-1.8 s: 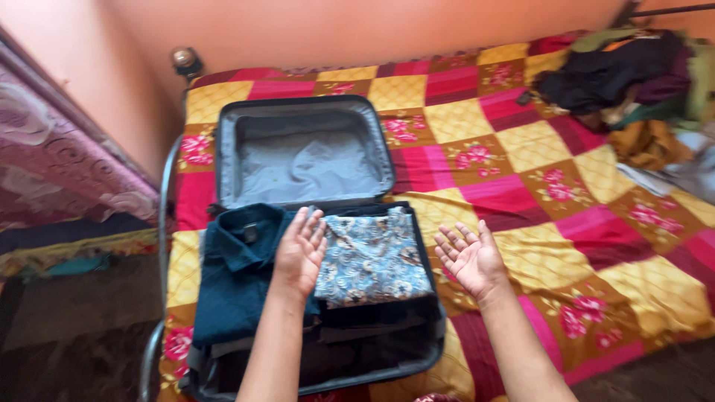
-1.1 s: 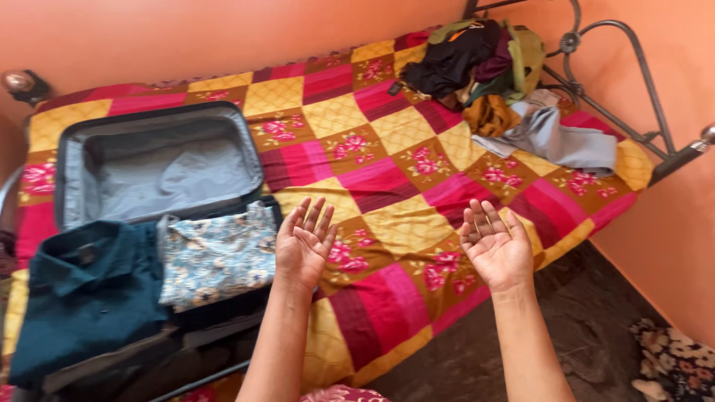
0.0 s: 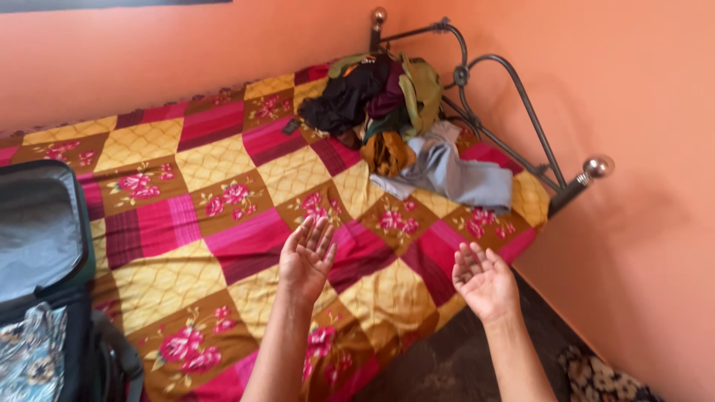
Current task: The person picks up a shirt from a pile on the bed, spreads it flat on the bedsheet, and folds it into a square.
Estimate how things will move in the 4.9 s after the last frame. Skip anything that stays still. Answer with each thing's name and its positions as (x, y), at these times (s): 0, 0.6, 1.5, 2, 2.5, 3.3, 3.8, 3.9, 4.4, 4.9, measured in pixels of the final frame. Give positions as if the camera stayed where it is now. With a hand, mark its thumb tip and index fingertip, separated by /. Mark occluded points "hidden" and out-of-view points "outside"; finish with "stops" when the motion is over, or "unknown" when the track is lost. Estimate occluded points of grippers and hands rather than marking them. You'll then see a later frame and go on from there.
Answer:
mustard brown T-shirt: (388, 153) (388, 153) (388, 153) (401, 163) (405, 173) (414, 148) (428, 193) (422, 190) (403, 188) (378, 201)
left hand: (299, 231)/(312, 217) (310, 194)/(317, 189) (345, 180)/(343, 175) (329, 187)/(327, 185) (341, 169)/(338, 172) (430, 175)/(414, 143) (416, 188)/(403, 173) (403, 188)/(395, 171) (391, 181)/(384, 160) (367, 141)/(367, 135)
right hand: (489, 250)/(474, 245) (480, 202)/(469, 200) (441, 153)/(439, 150) (404, 163)/(408, 148) (420, 165)/(416, 160) (429, 171)/(414, 165) (434, 177)/(416, 174) (426, 157)/(412, 153) (389, 119)/(376, 111) (392, 204)/(383, 190)

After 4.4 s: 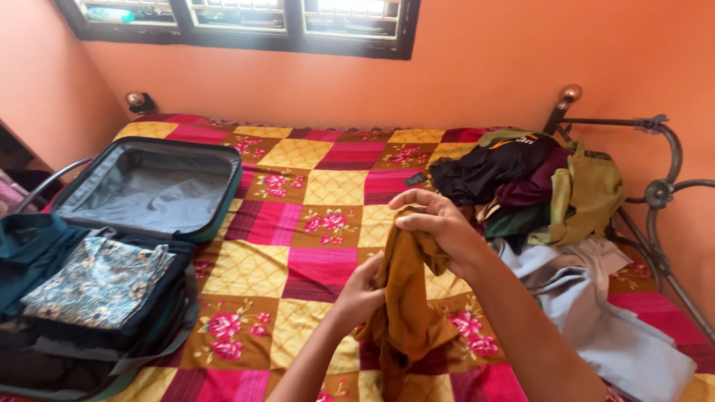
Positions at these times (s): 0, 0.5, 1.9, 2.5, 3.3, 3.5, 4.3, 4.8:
mustard brown T-shirt: (408, 301) (385, 299) (394, 293) (386, 268) (368, 231) (361, 218) (366, 185) (367, 203)
left hand: (399, 287)/(404, 259) (389, 231)/(395, 224) (284, 252)/(277, 246) (415, 204)/(414, 192) (273, 65)/(280, 62) (199, 89)/(200, 84) (246, 101)/(242, 90) (254, 204)/(261, 182)
right hand: (398, 221)/(392, 206) (415, 308)/(415, 287) (490, 257)/(476, 253) (403, 198)/(410, 183) (450, 240)/(449, 237) (505, 204)/(495, 199) (501, 130)/(497, 121) (501, 224)/(489, 211)

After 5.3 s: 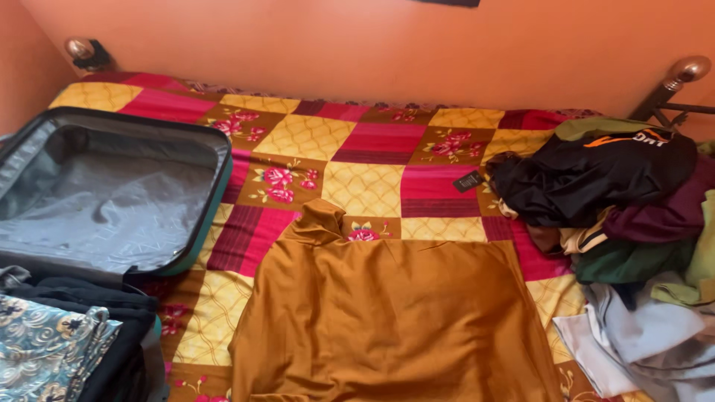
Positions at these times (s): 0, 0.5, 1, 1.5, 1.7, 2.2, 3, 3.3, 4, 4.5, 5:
mustard brown T-shirt: (391, 326) (404, 339) (408, 337) (408, 337) (408, 337) (408, 337) (408, 337) (408, 337) (408, 337) (420, 370) (418, 343)
right hand: (516, 365)/(510, 341) (495, 368)/(506, 341) outside/(402, 383) (503, 373)/(526, 359) (385, 368)/(389, 339) (509, 321)/(535, 301) (484, 279)/(504, 256) (429, 332)/(441, 301) outside outside outside/(573, 396)

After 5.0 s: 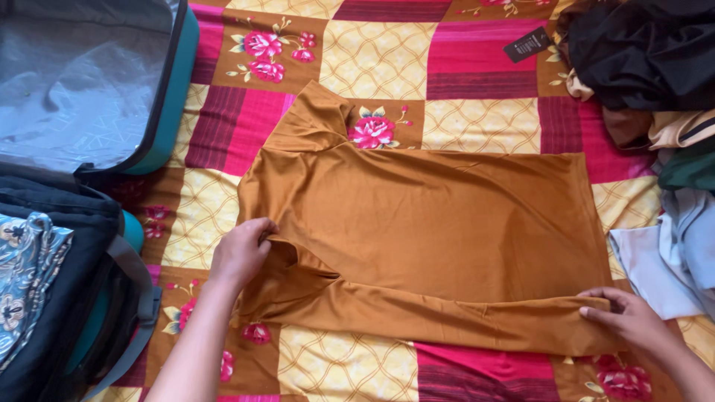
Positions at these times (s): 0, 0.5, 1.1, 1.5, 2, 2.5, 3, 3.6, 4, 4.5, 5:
mustard brown T-shirt: (419, 246) (426, 243) (422, 242) (427, 246) (424, 248) (417, 242) (417, 243) (417, 243) (417, 243) (417, 243) (431, 225)
left hand: (266, 239)/(272, 227) (236, 306)/(219, 298) (218, 314)/(220, 306) (214, 322)/(220, 311) (279, 270)/(258, 249) (256, 246)/(246, 238) (326, 304)/(312, 268) (368, 269)/(357, 233) (357, 246)/(349, 210) (313, 130)/(329, 105) (307, 118)/(320, 92)
right hand: (586, 310)/(584, 302) (584, 318)/(591, 296) (606, 314)/(599, 310) (613, 325)/(592, 314) (549, 297)/(539, 272) (559, 291)/(560, 281) (484, 326)/(504, 283) (415, 273)/(431, 232) (484, 220)/(504, 186) (532, 166)/(527, 148) (554, 169)/(551, 155)

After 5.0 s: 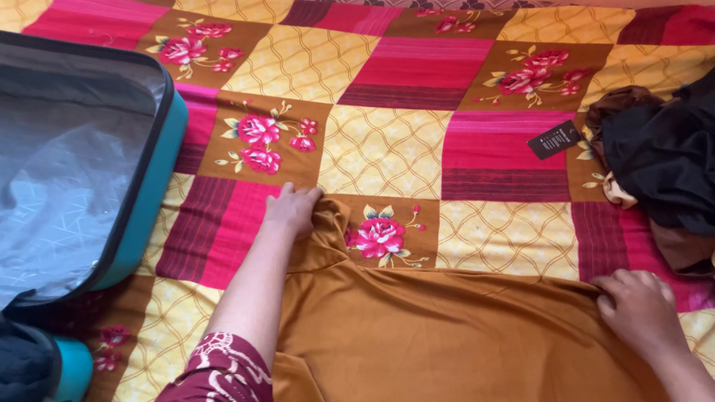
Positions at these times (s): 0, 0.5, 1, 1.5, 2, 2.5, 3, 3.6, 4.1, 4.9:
mustard brown T-shirt: (447, 341) (436, 377) (440, 398) outside outside outside outside outside outside outside
left hand: (304, 222)/(320, 190) outside/(252, 399) outside (250, 339)/(238, 318) (223, 304)/(220, 300) (332, 372)/(315, 327) (349, 378)/(330, 336) outside/(306, 382) outside outside
right hand: (602, 297)/(597, 277) (614, 347)/(612, 335) (638, 382)/(626, 359) (535, 338)/(540, 316) (557, 327)/(566, 325) (491, 384)/(507, 330) (452, 373)/(471, 324) (551, 385)/(584, 346) outside outside

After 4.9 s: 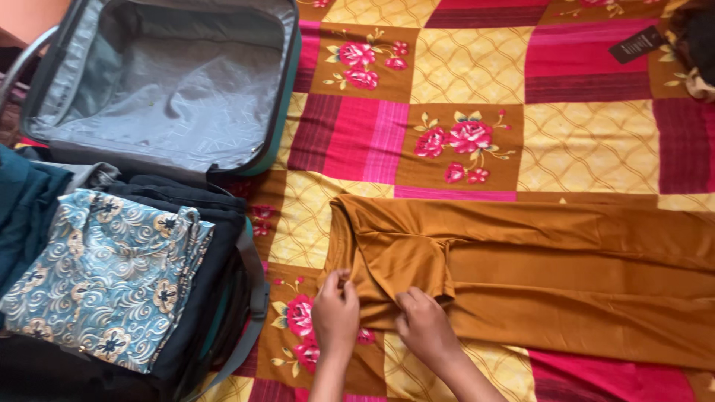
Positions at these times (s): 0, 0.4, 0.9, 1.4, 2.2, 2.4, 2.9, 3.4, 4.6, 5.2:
mustard brown T-shirt: (525, 277) (532, 275) (531, 277) (531, 271) (531, 271) (531, 271) (549, 277) (561, 281) (565, 280) (550, 283)
left hand: (349, 283)/(345, 274) (382, 275)/(359, 243) (382, 291)/(371, 246) (406, 284)/(401, 249) (415, 293)/(406, 258) (416, 292)/(407, 257) (458, 304)/(457, 274) (453, 314)/(447, 295) (378, 254)/(364, 235) (366, 245)/(362, 231)
right hand: (403, 313)/(397, 296) (416, 309)/(412, 287) (438, 305)/(433, 296) (414, 296)/(419, 260) (631, 311)/(659, 273) (698, 311)/outside (628, 309)/(630, 287) (697, 307)/(709, 302) (399, 317)/(409, 287) (395, 298)/(390, 278)

